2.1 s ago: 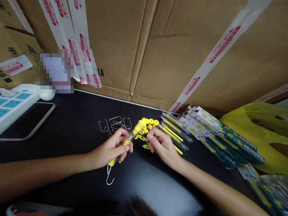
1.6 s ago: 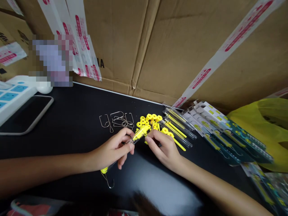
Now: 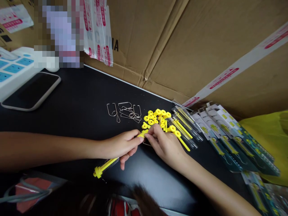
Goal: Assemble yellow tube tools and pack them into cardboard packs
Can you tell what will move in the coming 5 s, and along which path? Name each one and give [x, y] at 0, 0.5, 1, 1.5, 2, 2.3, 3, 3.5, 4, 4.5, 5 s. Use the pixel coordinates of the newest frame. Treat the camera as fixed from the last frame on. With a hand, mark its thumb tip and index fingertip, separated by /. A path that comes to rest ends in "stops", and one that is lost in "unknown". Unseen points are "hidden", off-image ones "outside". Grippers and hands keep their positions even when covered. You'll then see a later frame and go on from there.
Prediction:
yellow and clear tube tool with hook: [121, 154] [121, 154] [124, 150] [124, 149] [123, 147] [124, 145] [123, 145] [129, 139] [126, 124] [118, 105] [133, 131]
bent metal wire handle: [147, 140] [151, 136] [156, 131] [155, 128] [155, 129] [155, 125] [154, 123] [157, 137] [145, 118] [132, 107] [147, 133]
left hand: [146, 138]/[140, 144] [147, 139]/[142, 146] [146, 130]/[144, 139] [144, 127]/[143, 137] [143, 127]/[141, 137] [142, 125]/[138, 143] [142, 125]/[131, 143] [146, 131]/[145, 131] [139, 109]/[141, 112] [135, 97]/[134, 93] [142, 138]/[145, 128]
right hand: [147, 134]/[149, 137] [145, 137]/[146, 140] [147, 133]/[149, 140] [146, 131]/[149, 138] [147, 132]/[149, 138] [149, 130]/[151, 136] [150, 130]/[150, 137] [166, 132]/[160, 128] [148, 138]/[146, 122] [146, 142]/[145, 129] [156, 131]/[156, 125]

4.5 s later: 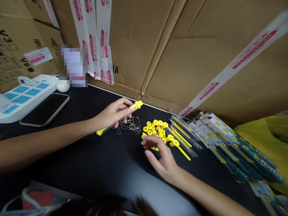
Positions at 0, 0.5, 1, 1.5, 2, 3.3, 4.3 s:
yellow and clear tube tool with hook: [119, 118] [133, 141] [138, 148] [162, 137] [167, 132] [124, 154] [129, 150]
bent metal wire handle: [132, 119] [146, 143] [150, 147] [173, 130] [178, 125] [137, 148] [141, 154]
white and teal cardboard pack: hidden hidden hidden hidden [246, 145] [240, 140] [180, 171]
left hand: [133, 111]/[133, 107] [142, 147]/[144, 138] [145, 147]/[141, 152] [148, 152]/[149, 158] [146, 147]/[149, 157] [141, 139]/[145, 135] [146, 155]/[152, 148]
right hand: [146, 151]/[144, 139] [154, 140]/[154, 135] [156, 135]/[155, 138] [182, 118]/[169, 123] [193, 111]/[178, 116] [183, 122]/[189, 118] [162, 168]/[157, 157]

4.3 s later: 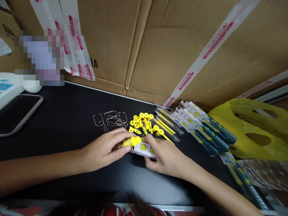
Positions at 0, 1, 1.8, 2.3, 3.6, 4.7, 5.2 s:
yellow and clear tube tool with hook: [114, 146] [118, 157] [117, 159] [115, 157] [118, 162] [131, 147] [132, 158]
bent metal wire handle: [126, 148] [128, 161] [129, 163] hidden hidden hidden hidden
white and teal cardboard pack: [164, 157] [166, 155] [176, 169] [171, 170] [166, 179] [174, 170] [169, 180]
left hand: [130, 148]/[137, 141] [129, 162]/[138, 153] [134, 164]/[141, 151] [128, 163]/[129, 153] [129, 170]/[133, 157] [117, 149]/[115, 141] [133, 163]/[128, 153]
right hand: [148, 157]/[144, 148] [143, 149]/[143, 128] [145, 154]/[148, 143] [135, 165]/[133, 152] [129, 167]/[125, 155] [142, 154]/[140, 146] [130, 167]/[134, 152]

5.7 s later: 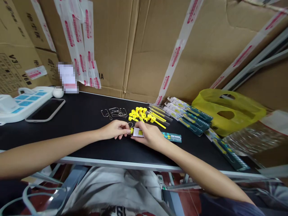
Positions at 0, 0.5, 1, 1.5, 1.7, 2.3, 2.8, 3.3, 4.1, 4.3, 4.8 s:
left hand: [133, 132]/[128, 134] [133, 135]/[130, 127] [130, 118]/[124, 121] [132, 129]/[128, 131] [133, 129]/[129, 131] [133, 127]/[133, 132] [133, 129]/[131, 137] [133, 139]/[137, 122] [133, 133]/[130, 132] [134, 131]/[130, 129] [133, 126]/[127, 126]
right hand: [132, 138]/[135, 129] [131, 140]/[134, 127] [133, 135]/[139, 129] [133, 136]/[134, 125] [134, 136]/[134, 125] [135, 133]/[136, 125] [134, 136]/[134, 126] [134, 136]/[136, 129] [134, 136]/[131, 131] [134, 137]/[131, 129] [138, 133]/[136, 125]

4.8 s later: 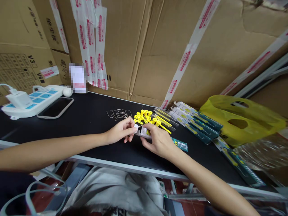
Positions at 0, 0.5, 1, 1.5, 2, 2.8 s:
white and teal cardboard pack: [164, 140] [163, 141] [163, 143] [163, 141] [160, 143] [149, 118]
left hand: [139, 129]/[133, 128] [141, 133]/[132, 133] [140, 132]/[132, 135] [136, 141]/[134, 138] [137, 137]/[132, 136] [130, 114]/[121, 112]
right hand: [143, 136]/[142, 128] [141, 137]/[139, 132] [138, 139]/[137, 134] [139, 138]/[138, 132] [141, 142]/[141, 130] [164, 132]/[168, 126]

